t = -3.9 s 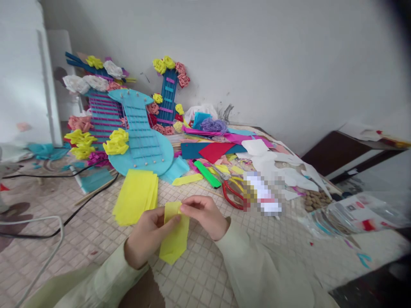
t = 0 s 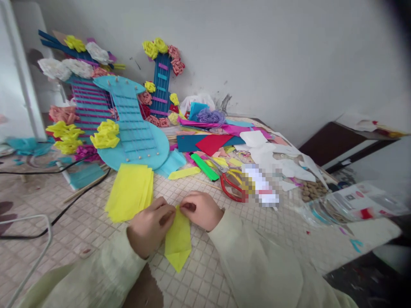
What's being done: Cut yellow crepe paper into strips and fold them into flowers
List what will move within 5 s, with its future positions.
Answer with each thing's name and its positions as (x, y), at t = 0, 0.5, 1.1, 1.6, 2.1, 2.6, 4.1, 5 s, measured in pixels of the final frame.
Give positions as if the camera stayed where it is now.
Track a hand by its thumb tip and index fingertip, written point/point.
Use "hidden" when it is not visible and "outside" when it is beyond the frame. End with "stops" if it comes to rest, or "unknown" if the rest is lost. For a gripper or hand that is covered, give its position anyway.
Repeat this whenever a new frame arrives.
left hand: (173, 212)/(175, 215) (173, 218)/(179, 217) (171, 224)/(178, 217) (170, 224)/(180, 217) (170, 223)/(180, 216) (170, 223)/(179, 218) (169, 226)/(178, 220) (166, 230)/(179, 220)

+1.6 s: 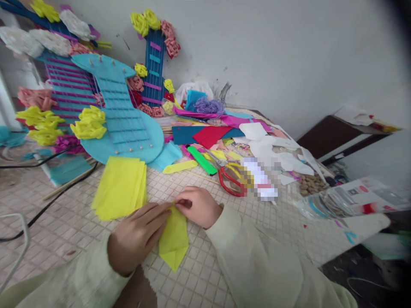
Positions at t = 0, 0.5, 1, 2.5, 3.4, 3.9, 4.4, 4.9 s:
folded yellow crepe paper piece: (173, 238) (173, 238) (173, 238) (173, 238) (174, 238) (174, 238) (174, 238) (172, 248)
left hand: (164, 221)/(175, 214) (164, 221)/(175, 213) (164, 221)/(174, 215) (163, 224)/(173, 217) (159, 228)/(174, 217) (158, 228)/(173, 217) (162, 224)/(173, 218) (165, 220)/(170, 205)

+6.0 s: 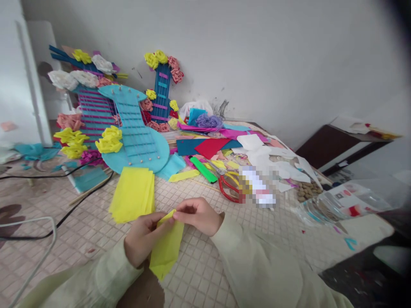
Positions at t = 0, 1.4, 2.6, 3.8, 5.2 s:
folded yellow crepe paper piece: (167, 244) (171, 222) (176, 218) stops
left hand: (178, 221)/(172, 232) (174, 215)/(177, 216) (165, 229)/(168, 230) (168, 224)/(164, 230) (166, 225)/(162, 231)
right hand: (173, 217)/(174, 217) (191, 212)/(186, 216) (194, 218)/(194, 220) (194, 217)/(199, 221) (193, 217)/(199, 220)

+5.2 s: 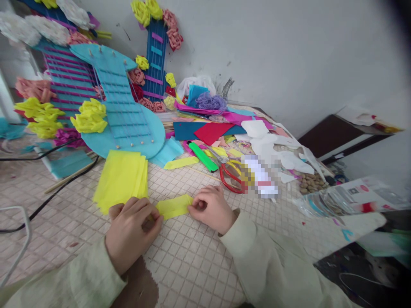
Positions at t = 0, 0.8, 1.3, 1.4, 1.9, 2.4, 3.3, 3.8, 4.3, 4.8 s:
folded yellow crepe paper piece: (172, 207) (172, 208) (171, 208) (171, 207) (171, 208) (173, 207) (173, 208) (165, 212) (178, 209) (174, 201)
left hand: (161, 216)/(156, 222) (155, 216)/(157, 220) (157, 215)/(160, 220) (156, 215)/(159, 221) (156, 216)/(157, 223) (155, 215)/(157, 222) (153, 215)/(151, 223) (150, 213)/(147, 216) (174, 207)/(178, 202) (174, 190)/(177, 190)
right hand: (190, 207)/(197, 211) (190, 208)/(197, 212) (186, 211)/(178, 214) (181, 216)/(168, 221) (182, 218)/(171, 220) (194, 209)/(189, 218) (204, 206)/(192, 215) (160, 210)/(161, 204) (173, 188)/(176, 186) (196, 187)/(189, 183)

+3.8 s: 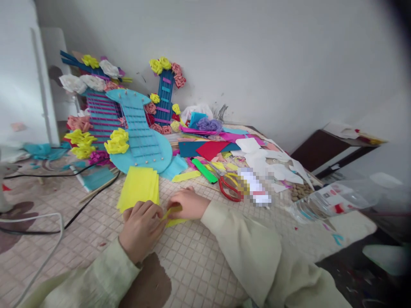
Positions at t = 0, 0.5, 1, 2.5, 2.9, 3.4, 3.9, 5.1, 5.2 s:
folded yellow crepe paper piece: (175, 217) (187, 213) (182, 207) (182, 206) (182, 207) (181, 207) (181, 207) stops
left hand: (164, 218)/(161, 220) (184, 210)/(186, 207) (183, 197)/(185, 198) (172, 215)/(172, 215) (173, 214)/(171, 216) (173, 212)/(170, 217) (173, 211)/(169, 217) (168, 213)/(165, 217) (168, 213)/(165, 217)
right hand: (170, 216)/(171, 212) (183, 195)/(184, 194) (200, 195)/(194, 192) (197, 207)/(198, 208) (196, 207)/(198, 208) (196, 207)/(198, 208) (196, 207)/(198, 208) (183, 215)/(172, 217) (183, 216)/(174, 218)

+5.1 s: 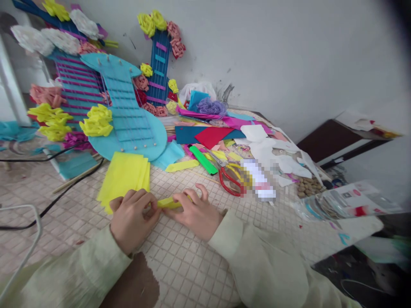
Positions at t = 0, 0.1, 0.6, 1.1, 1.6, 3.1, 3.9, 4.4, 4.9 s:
folded yellow crepe paper piece: (170, 203) (170, 203) (174, 202) (176, 201) (174, 202) (172, 203) (172, 204) (176, 200) (171, 186)
left hand: (159, 207)/(154, 213) (159, 208)/(154, 212) (158, 208)/(153, 213) (158, 207)/(171, 199) (165, 207)/(172, 201) (170, 208)/(172, 205) (168, 208)/(170, 217) (170, 209)/(172, 215) (162, 197)/(167, 200)
right hand: (175, 211)/(162, 213) (175, 212)/(165, 213) (191, 204)/(183, 208) (201, 203)/(192, 206) (183, 204)/(180, 202) (183, 202)/(183, 200) (184, 201)/(184, 195) (192, 193)/(190, 190) (188, 172)/(185, 171)

